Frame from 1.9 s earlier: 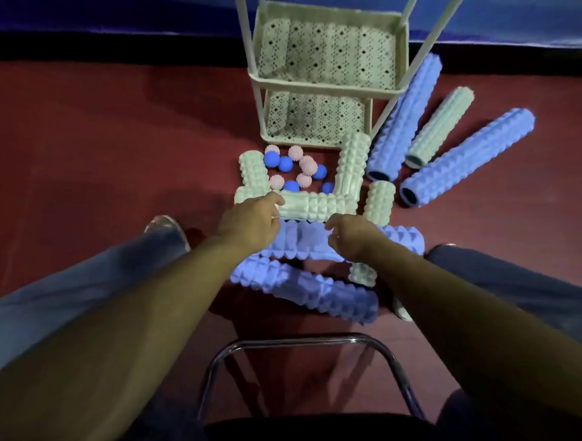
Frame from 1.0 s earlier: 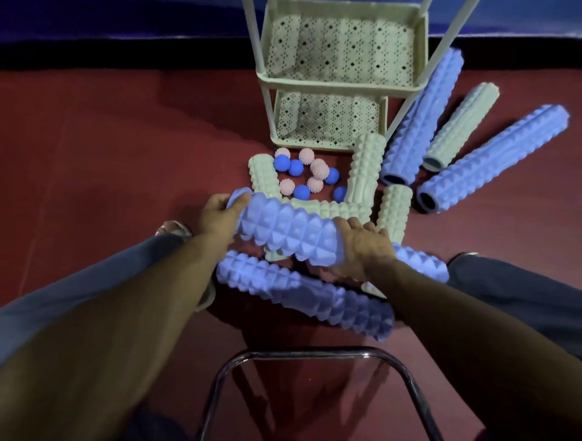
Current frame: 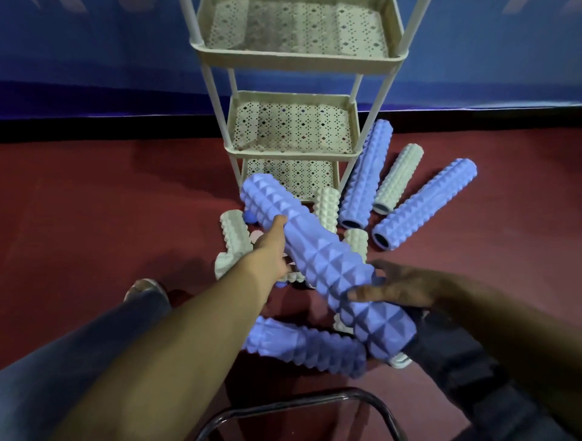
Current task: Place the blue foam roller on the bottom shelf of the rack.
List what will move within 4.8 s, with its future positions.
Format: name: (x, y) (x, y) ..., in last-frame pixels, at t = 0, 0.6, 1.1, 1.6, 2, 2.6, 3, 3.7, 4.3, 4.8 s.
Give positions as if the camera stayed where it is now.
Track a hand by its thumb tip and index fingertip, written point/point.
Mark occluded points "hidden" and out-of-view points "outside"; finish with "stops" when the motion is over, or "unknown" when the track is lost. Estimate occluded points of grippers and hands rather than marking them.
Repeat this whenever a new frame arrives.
blue foam roller: (316, 252) (422, 238) (452, 212) (396, 180) (381, 176) (368, 171) (326, 171) (310, 167) (278, 166) (266, 165)
left hand: (288, 216)/(293, 228) (390, 230)/(396, 235) (431, 204)/(411, 194) (370, 198)/(360, 191) (375, 190)/(364, 184) (333, 192)/(324, 182) (304, 187)/(296, 176) (299, 185)/(282, 170) (281, 189)/(272, 172) (264, 198)/(254, 179)
right hand: (346, 295)/(355, 272) (476, 289)/(468, 245) (502, 262)/(510, 224) (437, 208)/(440, 181) (420, 187)/(433, 171) (430, 173)/(436, 173) (372, 162)/(391, 145) (362, 159)/(373, 148) (332, 165)/(336, 155) (331, 176)/(336, 158)

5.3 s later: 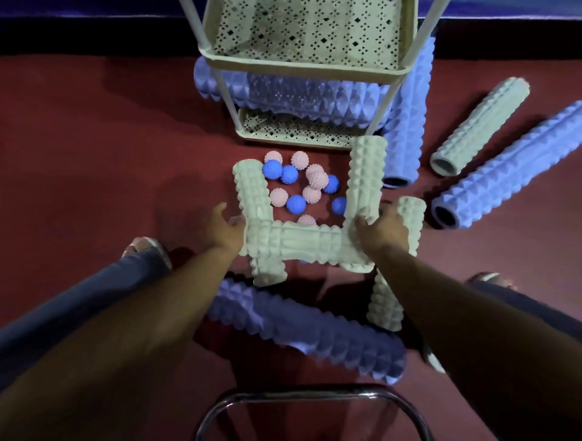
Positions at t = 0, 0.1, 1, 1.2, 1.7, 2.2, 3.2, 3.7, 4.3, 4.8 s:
blue foam roller: (296, 326) (296, 326) (291, 329) (283, 328) (280, 264) (336, 205) (554, 172) (529, 107) (451, 86) (451, 95)
left hand: (241, 219)/(226, 209) (243, 221)/(235, 229) (232, 283)/(212, 288) (216, 273)/(204, 273) (163, 175)/(123, 164) (299, 151)/(292, 171) (421, 150)/(417, 154) (399, 122)/(372, 102) (382, 118)/(366, 91) (359, 133)/(364, 85)
right hand: (355, 215)/(376, 213) (349, 226)/(362, 239) (310, 368)/(309, 312) (304, 361)/(302, 302) (311, 292)/(318, 222) (367, 272)/(364, 173) (534, 220)/(566, 144) (520, 156)/(545, 91) (450, 124)/(459, 62) (503, 105)/(546, 92)

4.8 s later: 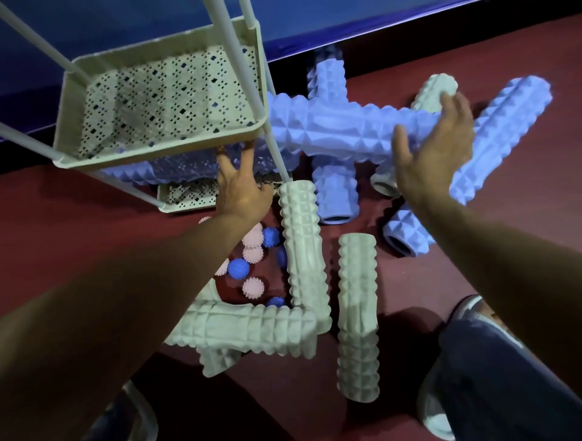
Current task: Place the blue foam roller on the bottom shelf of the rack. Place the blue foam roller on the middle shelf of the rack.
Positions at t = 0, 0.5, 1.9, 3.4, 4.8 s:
blue foam roller: (336, 129) (337, 126) (193, 156) (201, 161) (201, 161)
pale green foam roller: (232, 327) (232, 327) (232, 327) (232, 327) (216, 285)
left hand: (266, 186)/(252, 139) (231, 192)/(214, 172) (62, 172)/(66, 164) (132, 259)/(113, 240) (144, 290)/(119, 248)
right hand: (399, 123)/(445, 95) (437, 106)/(457, 140) (266, 123)/(285, 128) (254, 202)/(282, 158) (185, 362)/(234, 285)

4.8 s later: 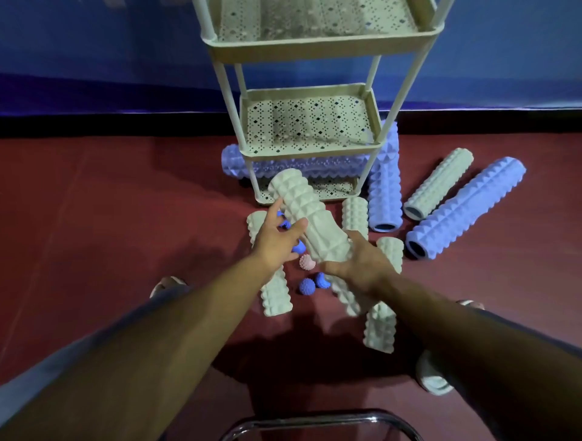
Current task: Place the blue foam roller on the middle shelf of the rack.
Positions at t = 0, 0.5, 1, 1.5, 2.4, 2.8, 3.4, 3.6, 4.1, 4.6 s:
blue foam roller: (467, 206) (467, 206) (469, 201) (464, 202) (321, 210) (335, 191) (306, 135) (305, 132) (284, 119) (255, 100)
pale green foam roller: (320, 236) (318, 257) (323, 261) stops
left hand: (304, 219)/(283, 196) (310, 250)/(304, 235) (373, 240)/(378, 227) (389, 231)/(401, 217) (367, 236)/(284, 194) (372, 199)/(296, 178) (313, 130)/(270, 128) (309, 142)/(288, 114) (261, 143)/(254, 102) (250, 140)/(247, 100)
right hand: (318, 264)/(339, 235) (310, 275)/(333, 263) (415, 231)/(450, 240) (426, 219)/(423, 235) (372, 353)/(414, 282) (386, 270)/(404, 204) (344, 180)/(345, 133) (338, 179)/(340, 130) (326, 162)/(323, 109) (305, 124)/(281, 82)

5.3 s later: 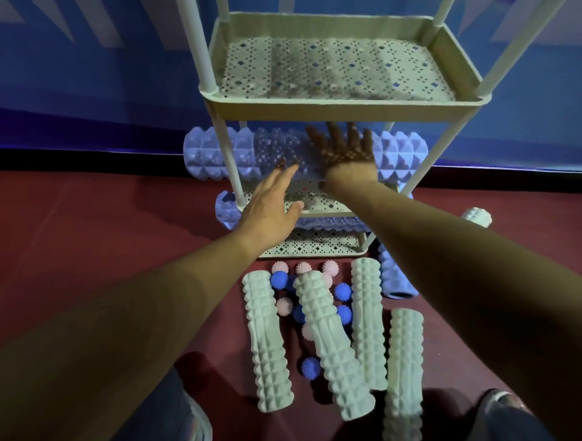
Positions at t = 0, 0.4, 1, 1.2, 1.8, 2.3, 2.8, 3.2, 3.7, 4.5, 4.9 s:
blue foam roller: (306, 154) (341, 160) (337, 153) stops
blue foam roller: (393, 259) (393, 259) (393, 259) (393, 259) (399, 237) (417, 248) outside outside (343, 370) (375, 258) (373, 219)
left hand: (301, 200)/(294, 161) (303, 209)/(299, 163) (302, 279)/(300, 239) (313, 348)/(313, 310) (345, 316)/(346, 288) (355, 317)/(358, 284) (405, 398)/(363, 359) (372, 425)/(280, 333) (338, 317)/(257, 274) (345, 233)/(294, 199) (333, 213)/(289, 187)
right hand: (321, 178)/(310, 122) (353, 180)/(335, 136) (338, 290)/(331, 250) (361, 337)/(369, 303) (383, 274)/(415, 260) (400, 281)/(411, 287) outside outside outside/(420, 355) (384, 335)/(400, 242) (398, 292)/(399, 206)

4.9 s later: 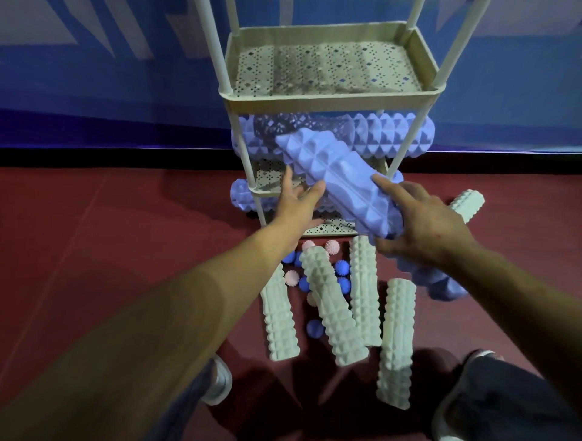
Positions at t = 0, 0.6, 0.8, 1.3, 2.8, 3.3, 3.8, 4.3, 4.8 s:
blue foam roller: (353, 186) (325, 159) (320, 162) (293, 146) (294, 131) (308, 132) (322, 132) (333, 130) (333, 130)
left hand: (323, 185)/(289, 167) (269, 174)/(258, 159) (234, 156)/(215, 135) (238, 145)/(231, 133) (220, 131)/(180, 104) (248, 145)/(211, 113) (250, 145)/(220, 116) (256, 159)/(218, 137) (296, 288)/(298, 280)
right hand: (374, 244)/(373, 175) (354, 203)/(340, 143) (342, 206)/(341, 143) (312, 183)/(311, 129) (380, 143)/(403, 129) (390, 135)/(441, 103) (411, 136)/(466, 111) (406, 158)/(460, 128) (351, 308)/(365, 288)

